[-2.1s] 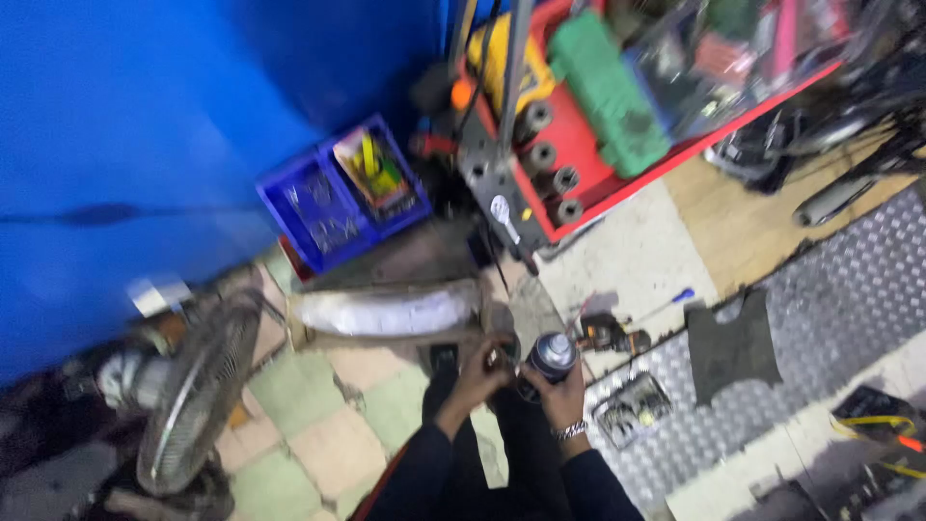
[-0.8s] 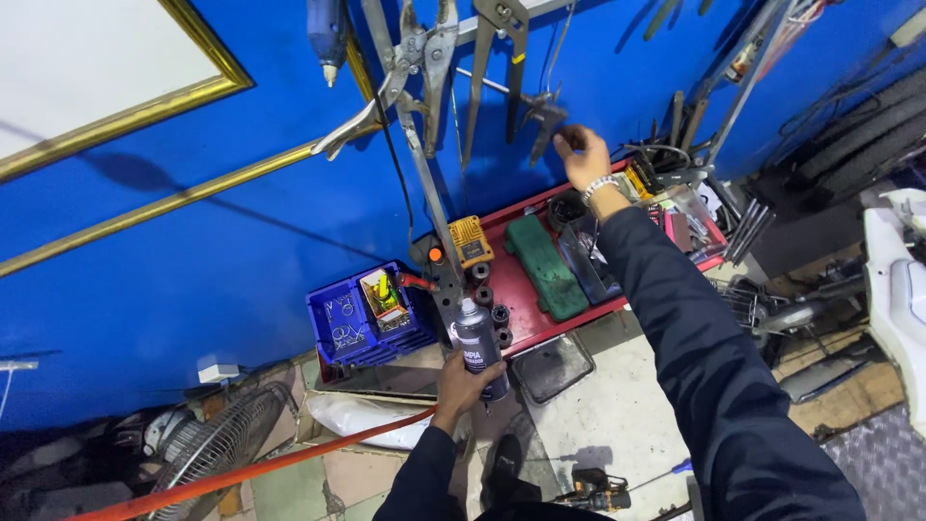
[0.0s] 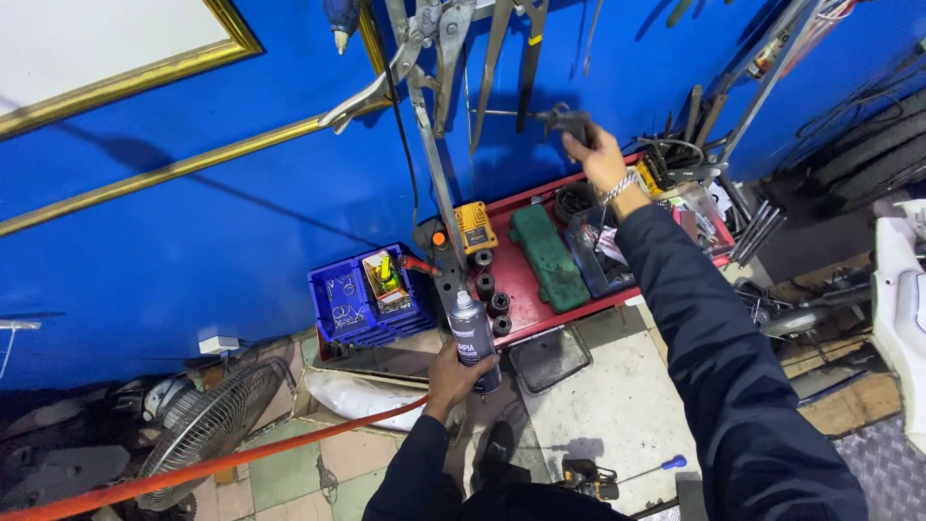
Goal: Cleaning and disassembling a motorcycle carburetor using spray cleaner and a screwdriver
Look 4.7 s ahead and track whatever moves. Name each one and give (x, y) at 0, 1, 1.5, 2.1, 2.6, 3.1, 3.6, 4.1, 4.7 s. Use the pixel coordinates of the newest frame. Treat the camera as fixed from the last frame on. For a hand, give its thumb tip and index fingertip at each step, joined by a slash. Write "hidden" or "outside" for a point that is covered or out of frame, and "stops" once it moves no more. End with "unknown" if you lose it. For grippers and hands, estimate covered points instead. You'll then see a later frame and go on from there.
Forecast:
aerosol cleaner can with red straw: (473, 340) outside outside outside outside outside outside outside outside
orange air hose: (231, 460) outside outside outside outside outside outside outside outside
left hand: (500, 362)/(473, 346) outside outside outside outside outside outside outside outside
right hand: (563, 135)/(567, 136) outside outside outside outside outside outside outside outside

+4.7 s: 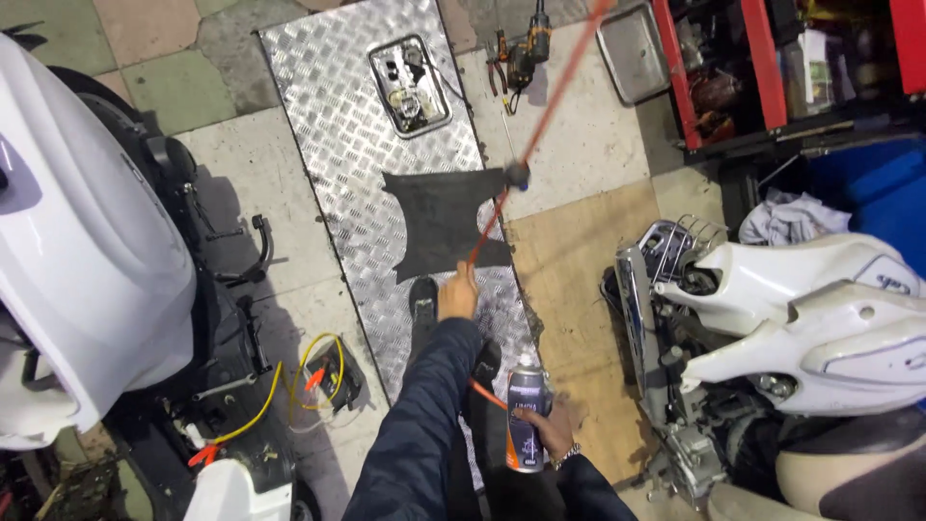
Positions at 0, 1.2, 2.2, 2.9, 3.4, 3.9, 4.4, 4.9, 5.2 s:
aerosol cleaner can with red straw: (525, 415) (494, 382) (493, 348) (493, 132) (442, 151) (408, 125) (335, 82) (332, 81) (374, 80)
orange air hose: (518, 174) (512, 153) (349, 168) outside (470, 47) (477, 46) (477, 46) (538, 142) outside
metal air blow gun: hidden hidden hidden hidden (488, 111) (517, 146) (475, 112) stops
left hand: (472, 267)/(465, 273) (431, 308)/(424, 311) (402, 259)/(405, 249) (488, 145)/(479, 134) (423, 163)/(436, 144) (396, 144)/(406, 115) (352, 99)/(335, 77) (346, 98)/(318, 70) (387, 88)/(371, 70)
right hand: (515, 411)/(525, 396) (484, 381)/(493, 376) (473, 348)/(489, 345) (496, 146)/(497, 147) (501, 131)/(502, 148) (522, 157)/(527, 168) (460, 189)/(458, 186) (527, 216)/(532, 220) (449, 151)/(454, 115)

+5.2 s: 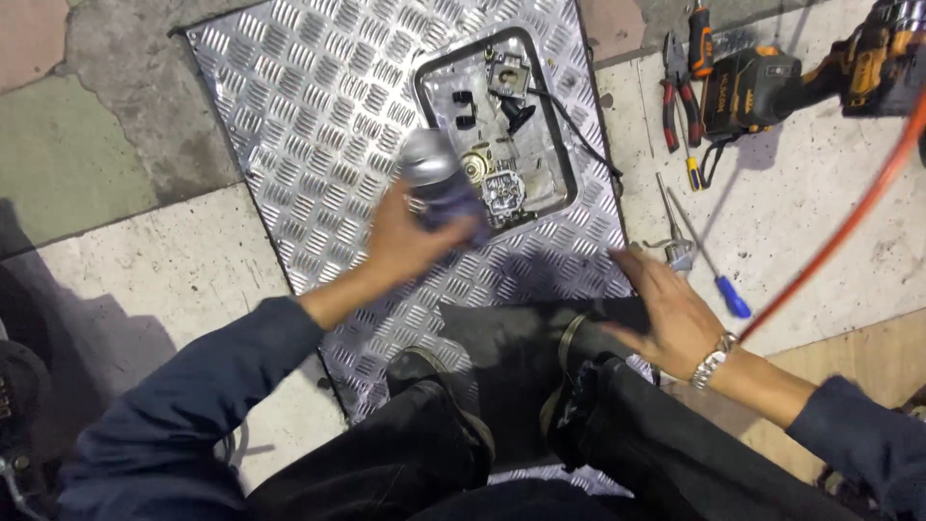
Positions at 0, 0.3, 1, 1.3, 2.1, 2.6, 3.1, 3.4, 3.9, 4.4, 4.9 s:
aerosol cleaner can with red straw: (441, 188) (667, 219) (710, 282) outside (518, 134) (514, 131) (504, 129) (503, 129) (498, 128) (502, 130) (505, 135)
carburetor body: (502, 195) (502, 195) (506, 187) (457, 96) outside outside (325, 9) (329, 15) (327, 21) (332, 24) (337, 21)
left hand: (475, 215)/(433, 156) (566, 242)/(559, 190) (508, 222)/(491, 156) (482, 157)/(427, 48) (358, 85)/outside (350, 78)/outside (361, 102)/outside (362, 107)/outside (361, 111)/outside stops
right hand: (603, 328)/(620, 252) (622, 240)/(715, 110) (695, 261)/(767, 130) (873, 105)/outside (460, 138)/outside (457, 124)/outside (449, 117)/outside (447, 117)/outside (444, 113)/outside (445, 122)/outside (446, 121)/outside

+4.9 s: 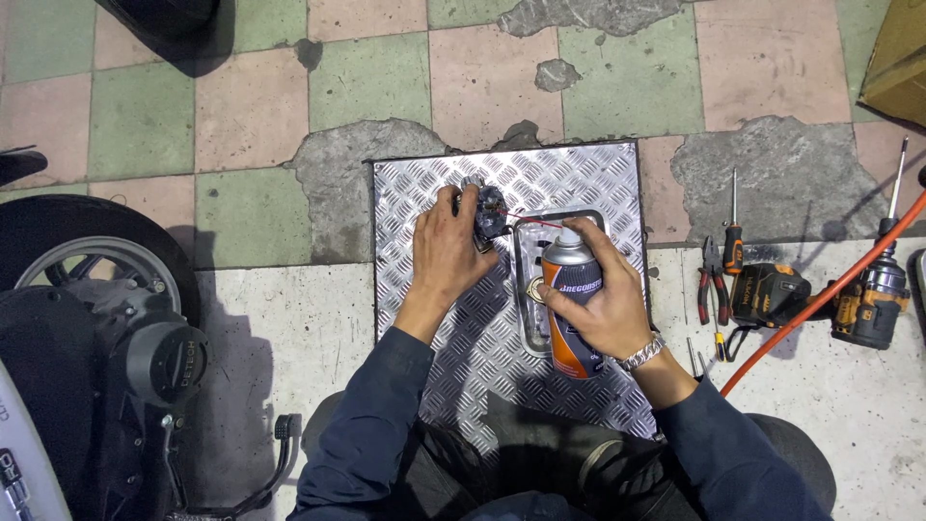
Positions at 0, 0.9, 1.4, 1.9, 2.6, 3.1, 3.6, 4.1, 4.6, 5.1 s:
left hand: (488, 257)/(475, 190) (486, 260)/(473, 191) (485, 260)/(473, 192) (486, 260)/(474, 191) (486, 260)/(475, 192) (486, 260)/(474, 191) (485, 260)/(472, 190) (488, 259)/(474, 189) (487, 259)/(473, 188) (493, 246)/(451, 188)
right hand: (541, 289)/(571, 220) (539, 298)/(569, 229) (543, 302)/(573, 231) (545, 299)/(579, 226) (545, 297)/(576, 224) (557, 283)/(597, 209) (544, 296)/(577, 221) (543, 297)/(573, 226) (542, 293)/(576, 220) (553, 292)/(592, 217)

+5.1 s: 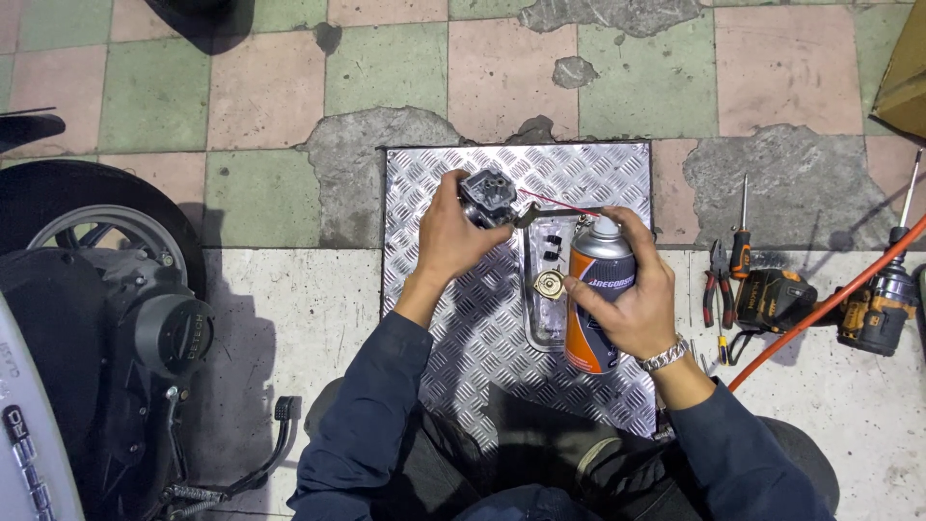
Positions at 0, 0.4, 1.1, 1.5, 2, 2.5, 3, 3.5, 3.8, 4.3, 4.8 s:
aerosol cleaner can with red straw: (599, 297) (601, 297) (566, 302) (564, 298) (563, 292) stops
carburetor body: (489, 197) (491, 192) (466, 186) (478, 188) (487, 192) stops
left hand: (507, 234)/(468, 174) (492, 201)/(460, 173) (427, 173)/(467, 199) (437, 170)/(476, 197) (449, 171)/(479, 197) (451, 172)/(477, 199) (447, 170)/(470, 195) (454, 169)/(468, 196) stops
right hand: (569, 279)/(612, 207) (570, 285)/(619, 214) (535, 300)/(564, 238) (533, 295)/(565, 237) (533, 287)/(563, 230) (534, 283)/(566, 225) (531, 283)/(560, 225) (530, 276)/(562, 216) stops

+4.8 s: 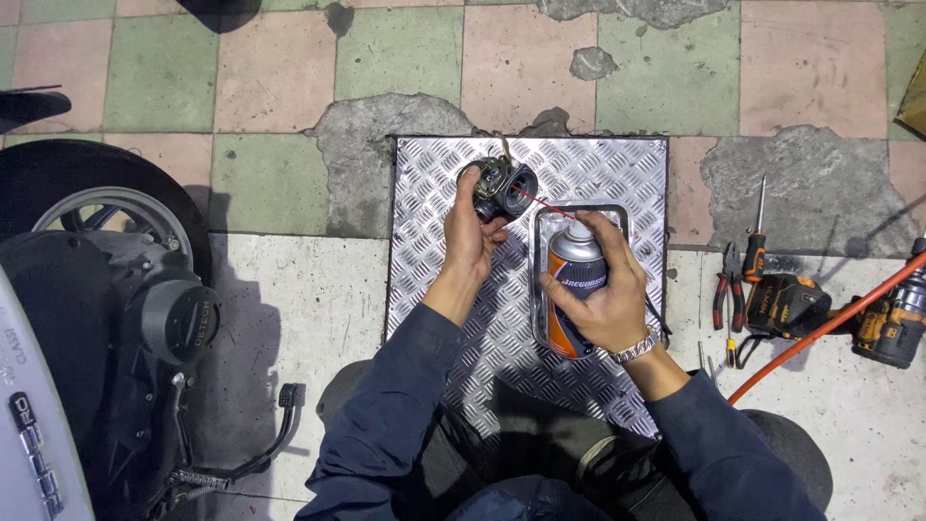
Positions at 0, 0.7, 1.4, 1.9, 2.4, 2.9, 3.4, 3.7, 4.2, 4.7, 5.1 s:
aerosol cleaner can with red straw: (576, 289) (576, 287) (580, 286) (583, 288) (576, 295) (571, 294) (564, 276) (565, 275) (563, 276) (568, 286) (565, 279)
left hand: (472, 162)/(484, 190) (475, 165)/(491, 193) (469, 164)/(488, 192) (467, 163)/(484, 190) (462, 159)/(479, 184) (468, 165)/(486, 188) (470, 167)/(498, 194) (473, 169)/(504, 194) (473, 169)/(503, 194) (466, 166)/(493, 193) (470, 166)/(501, 194)
right hand: (545, 275)/(584, 214) (546, 272)/(590, 209) (550, 268)/(597, 208) (555, 274)/(603, 213) (541, 286)/(579, 231) (540, 280)/(567, 228) stops

